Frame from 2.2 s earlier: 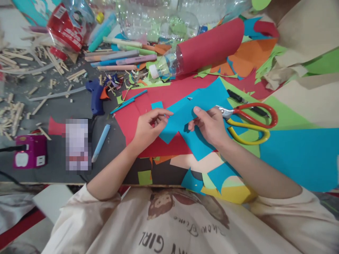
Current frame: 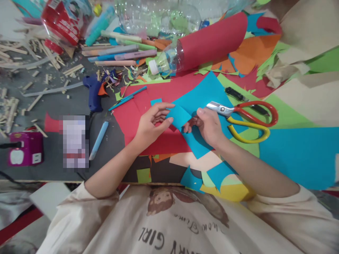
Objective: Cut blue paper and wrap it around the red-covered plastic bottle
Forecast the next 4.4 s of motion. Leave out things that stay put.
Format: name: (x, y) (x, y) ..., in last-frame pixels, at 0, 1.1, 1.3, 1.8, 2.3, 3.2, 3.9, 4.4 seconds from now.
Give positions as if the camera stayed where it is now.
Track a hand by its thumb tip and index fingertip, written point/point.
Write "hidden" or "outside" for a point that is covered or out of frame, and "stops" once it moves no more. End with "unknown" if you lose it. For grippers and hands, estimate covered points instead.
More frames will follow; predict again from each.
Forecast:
blue paper strip: (195, 103) (201, 112) (204, 116) stops
left hand: (174, 120)/(174, 109) (175, 120)/(174, 109) (176, 122)/(177, 112) (175, 121)/(177, 110) (175, 121)/(174, 107) (174, 121)/(172, 107) (172, 115)/(169, 105) (171, 117)/(166, 114)
right hand: (194, 108)/(187, 128) (185, 113)/(183, 133) (182, 116)/(184, 135) stops

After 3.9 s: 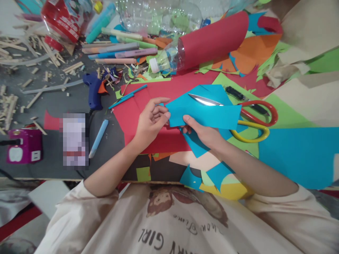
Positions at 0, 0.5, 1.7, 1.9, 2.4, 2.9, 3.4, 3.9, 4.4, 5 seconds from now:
blue paper strip: (204, 116) (206, 116) (207, 115) (207, 113) (207, 104) (196, 97) (173, 91) (176, 91) (175, 93) (183, 97)
scissors with red and yellow handles: (243, 114) (243, 114) (243, 114) (243, 114) (243, 114) (243, 114) (243, 114) (233, 113) (244, 119) (224, 131)
left hand: (172, 113)/(169, 103) (171, 115)/(166, 112) (169, 118)/(175, 109) (170, 120)/(176, 107) (177, 126)/(174, 96) (175, 119)/(176, 132) (171, 118)/(176, 110) (170, 121)/(177, 108) (174, 122)/(177, 105) (178, 128)/(182, 111)
right hand: (182, 113)/(184, 133) (183, 112)/(184, 132) (184, 110)/(184, 130) (184, 109)/(185, 130) (189, 110)/(187, 125) (190, 107)/(196, 117) (200, 115)/(196, 111) (244, 124)/(230, 105) (231, 139)/(237, 118) (217, 147)/(218, 124)

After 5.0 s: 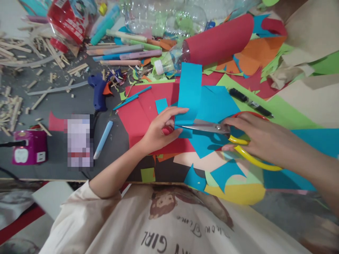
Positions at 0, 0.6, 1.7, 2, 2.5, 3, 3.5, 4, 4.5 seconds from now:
blue paper strip: (189, 99) (191, 98) (189, 101) (188, 101) (181, 98) (182, 112) (183, 121) (166, 118) (154, 116)
scissors with red and yellow handles: (229, 132) (230, 131) (233, 133) (233, 133) (238, 125) (239, 115) (244, 115) (244, 115) (239, 115)
left hand: (184, 130)/(188, 112) (181, 129)/(189, 113) (181, 130)/(188, 113) (180, 131)/(189, 113) (178, 121)/(182, 110) (175, 117)/(167, 111) (162, 107)/(167, 115) (190, 124)/(179, 134) (182, 121)/(172, 133)
right hand: (223, 148)/(222, 125) (222, 146)/(219, 124) (230, 144)/(221, 126) (231, 144)/(222, 126) (233, 134)/(234, 118) (242, 122)/(241, 109) (203, 122)/(211, 125) (193, 131)/(199, 136) (251, 129)/(242, 108)

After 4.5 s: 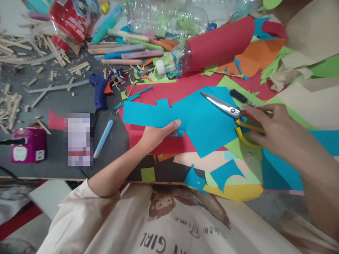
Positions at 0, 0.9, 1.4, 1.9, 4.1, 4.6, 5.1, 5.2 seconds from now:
blue paper strip: (155, 116) (154, 112) (158, 115) (159, 115) (162, 117) stops
scissors with red and yellow handles: (239, 116) (240, 146) (237, 151) (236, 151) (227, 154) (224, 153) stops
left hand: (183, 121)/(173, 132) (181, 121)/(178, 130) (181, 123)/(177, 130) (180, 126)/(172, 130) (184, 125)/(177, 130) (183, 129)/(178, 129) (184, 129)/(179, 131) (185, 130)/(180, 131)
right hand: (251, 130)/(242, 109) (236, 155)/(220, 147) (235, 157)/(219, 155) (234, 157)/(216, 154) (226, 161)/(209, 155) unknown

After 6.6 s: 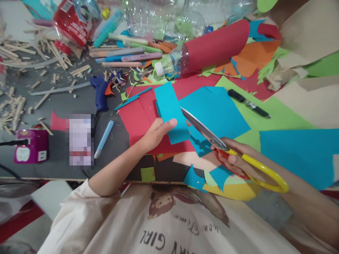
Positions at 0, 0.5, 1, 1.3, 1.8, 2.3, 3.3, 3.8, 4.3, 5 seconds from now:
blue paper strip: (171, 112) (170, 118) (160, 111) (142, 106) (128, 92) (148, 98) (173, 113) (172, 111) (178, 116) (181, 125)
scissors with red and yellow handles: (228, 150) (226, 151) (242, 113) (243, 108) stops
plastic bottle covered in red paper: (205, 49) (205, 49) (205, 49) (205, 49) (204, 51) (210, 97) (221, 137) (211, 135) (224, 132) (217, 132)
left hand: (178, 118)/(175, 133) (181, 120)/(172, 126) (171, 109)/(168, 119) (152, 100)/(157, 104) (127, 92)/(139, 86) (151, 100)/(159, 95) (171, 121)/(185, 100) (175, 116)/(176, 100) (144, 117)/(179, 110) (178, 132)/(185, 116)
right hand: (221, 155)/(209, 149) (219, 157)/(207, 151) (236, 121)/(236, 109) (249, 104)/(251, 100) (203, 68)/(204, 35) (217, 110)/(222, 83) (224, 146)/(219, 127) (214, 139)/(205, 125) (222, 143)/(217, 121) (220, 146)/(218, 119)

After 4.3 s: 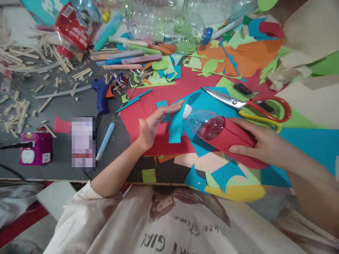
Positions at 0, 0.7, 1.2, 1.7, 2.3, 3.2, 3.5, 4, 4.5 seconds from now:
blue paper strip: (178, 119) (182, 127) (182, 129) (180, 128) (180, 127) (177, 129) (176, 129) (176, 129) (179, 127)
plastic bottle covered in red paper: (225, 134) (218, 133) (214, 133) (211, 130) (216, 130) (214, 129) (214, 129) (214, 130) (218, 129)
left hand: (144, 120)/(179, 111) (178, 134)/(185, 118) (176, 138)/(182, 121) (177, 138)/(181, 120) (175, 135)/(176, 118) (171, 128)/(174, 114) (170, 118)/(167, 117) (172, 117)/(168, 121) (170, 117)/(171, 117)
right hand: (223, 145)/(219, 122) (221, 148)/(219, 120) (220, 144)/(214, 119) (216, 144)/(210, 117) (181, 142)/(183, 107) (182, 136)/(188, 120) (183, 136)/(188, 120) (183, 137)/(187, 121) (185, 135)/(189, 117)

